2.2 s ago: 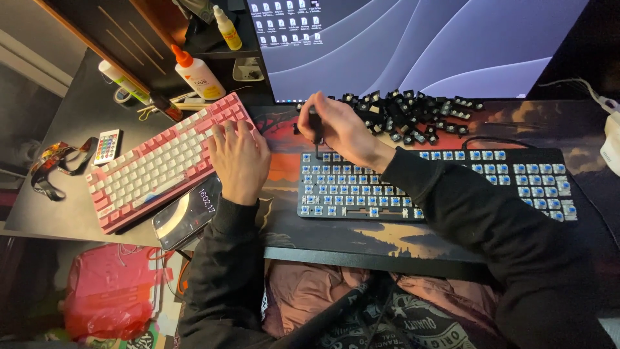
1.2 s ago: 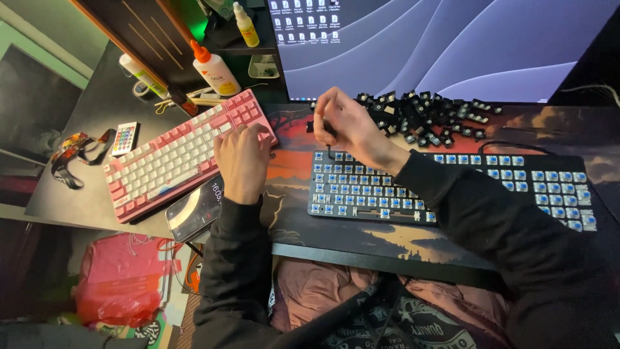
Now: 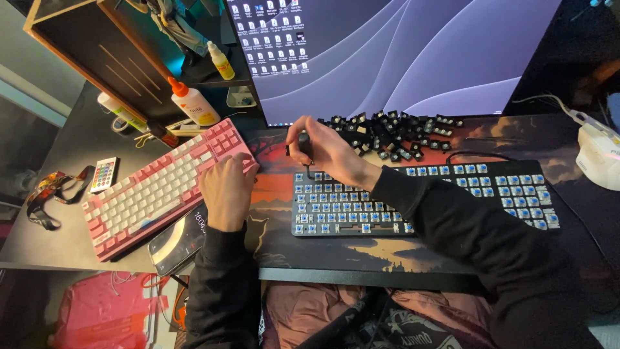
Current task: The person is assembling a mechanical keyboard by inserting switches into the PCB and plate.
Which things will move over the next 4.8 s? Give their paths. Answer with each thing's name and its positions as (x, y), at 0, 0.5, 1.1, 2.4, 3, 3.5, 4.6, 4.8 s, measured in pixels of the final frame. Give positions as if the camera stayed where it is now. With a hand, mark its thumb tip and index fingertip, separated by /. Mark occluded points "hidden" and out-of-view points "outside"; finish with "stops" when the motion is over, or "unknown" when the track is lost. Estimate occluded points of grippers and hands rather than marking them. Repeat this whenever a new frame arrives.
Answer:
left hand: (256, 169)/(249, 164) (251, 161)/(245, 156) (251, 158)/(244, 158) (253, 185)/(252, 181) (253, 180)/(251, 177) (257, 176)/(252, 171) (268, 180)/(270, 176) (267, 176)/(273, 172)
right hand: (311, 119)/(291, 140) (304, 121)/(287, 142) (295, 142)/(293, 141) (308, 122)/(290, 143) (298, 132)/(286, 145) (299, 134)/(296, 142) (305, 125)/(291, 146) (293, 142)/(294, 143)

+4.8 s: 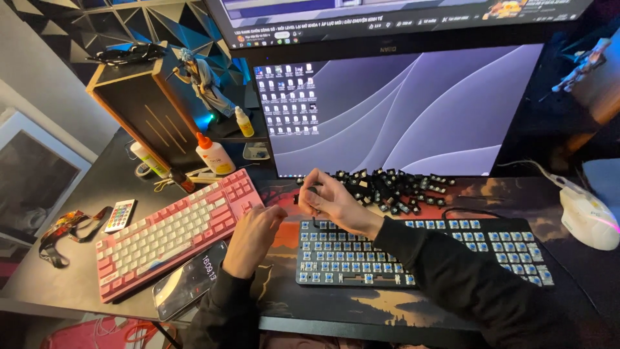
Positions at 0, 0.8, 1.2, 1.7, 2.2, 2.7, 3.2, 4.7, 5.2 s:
black-handled screwdriver: (314, 202) (314, 201) (313, 202) (311, 205) (311, 200) (318, 193) (321, 212) (364, 223) (357, 210)
left hand: (276, 223)/(282, 220) (280, 215)/(289, 214) (287, 209)/(288, 202) (295, 209)/(292, 205) (296, 211)/(291, 206) (295, 211)/(290, 206) (295, 212)/(288, 208) (319, 245)/(321, 229) (320, 245)/(322, 229)
right hand: (304, 193)/(304, 194) (320, 174)/(302, 187) (316, 171)/(301, 193) (303, 189)/(305, 189) (319, 177)/(303, 187) (299, 197)/(296, 196) (302, 216)/(304, 216) (357, 228)/(355, 226) (360, 176)/(359, 203)

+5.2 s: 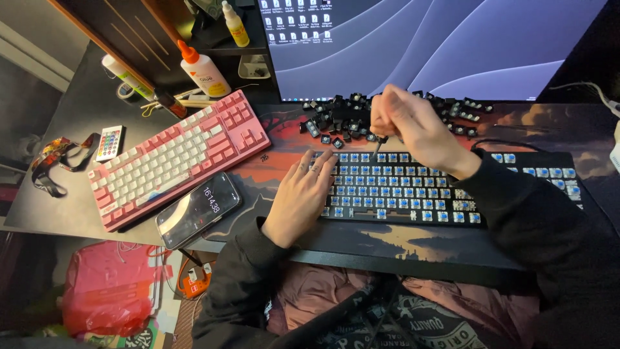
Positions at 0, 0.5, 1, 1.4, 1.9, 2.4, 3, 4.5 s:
black-handled screwdriver: (382, 138) (378, 138) (377, 133) (376, 137) (378, 125) (381, 133) (380, 129) (402, 122)
left hand: (331, 177)/(334, 159) (332, 176)/(335, 159) (268, 149)/(271, 147) (256, 157)/(258, 155) (264, 159)/(264, 159) (268, 158)/(267, 158) (263, 163)/(260, 158) (214, 192)/(220, 187)
right hand: (390, 92)/(384, 128) (387, 93)/(383, 124) (394, 92)/(376, 117) (388, 107)/(377, 108) (397, 95)/(369, 119) (383, 101)/(364, 124) (378, 114)/(369, 117) (385, 111)/(385, 115)

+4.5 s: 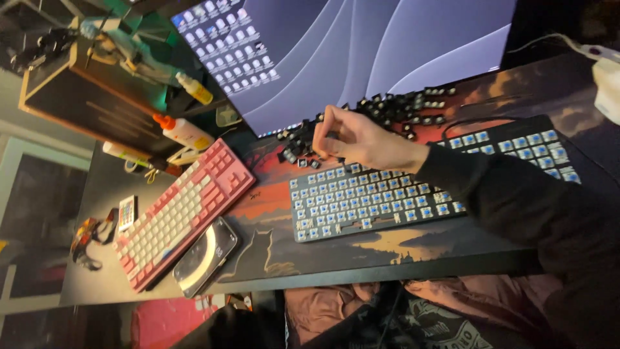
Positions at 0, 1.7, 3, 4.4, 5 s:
black-handled screwdriver: (336, 147) (339, 149) (333, 155) (330, 162) (331, 153)
left hand: (219, 237)/(223, 232) (258, 283)/(268, 298) (343, 232)/(354, 225) (336, 225)/(347, 222) (331, 221)/(337, 221)
right hand: (316, 143)/(320, 144) (325, 140)/(329, 136) (330, 129)/(320, 142) (317, 152)/(315, 153) (328, 128)/(315, 143)

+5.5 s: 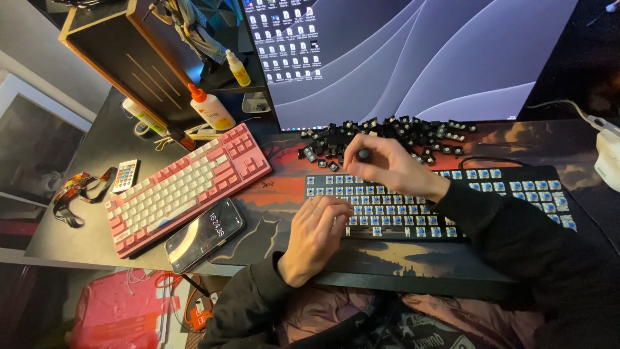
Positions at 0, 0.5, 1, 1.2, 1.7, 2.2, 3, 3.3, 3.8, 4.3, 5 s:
black-handled screwdriver: (363, 157) (387, 167) (392, 165) (424, 146) (448, 167) (445, 166) (438, 165) (457, 151) (454, 150) (449, 154) (448, 154)
left hand: (345, 209)/(349, 215) (337, 210)/(329, 228) (340, 210)/(334, 224) (352, 213)/(348, 212) (369, 230)/(369, 207) stops
right hand: (348, 166)/(341, 165) (338, 222)/(338, 215) (348, 213)/(348, 213) (372, 194)/(368, 191) (425, 173)/(422, 169) (415, 176)/(419, 177) (427, 168)/(420, 169) (444, 151)/(444, 153) (462, 143)/(453, 140) (469, 139)/(437, 155) (466, 143)/(438, 157)

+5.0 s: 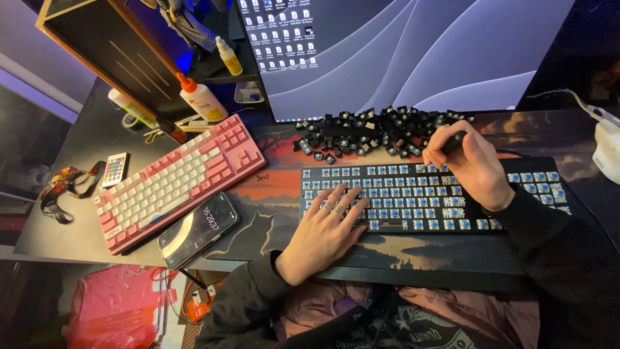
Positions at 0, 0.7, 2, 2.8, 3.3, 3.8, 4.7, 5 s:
right hand: (465, 136)/(436, 151) (463, 136)/(435, 151) (463, 139)/(435, 153) (470, 133)/(439, 146) (467, 133)/(436, 147) (467, 128)/(434, 140) (463, 129)/(446, 137) (451, 139)/(441, 141)

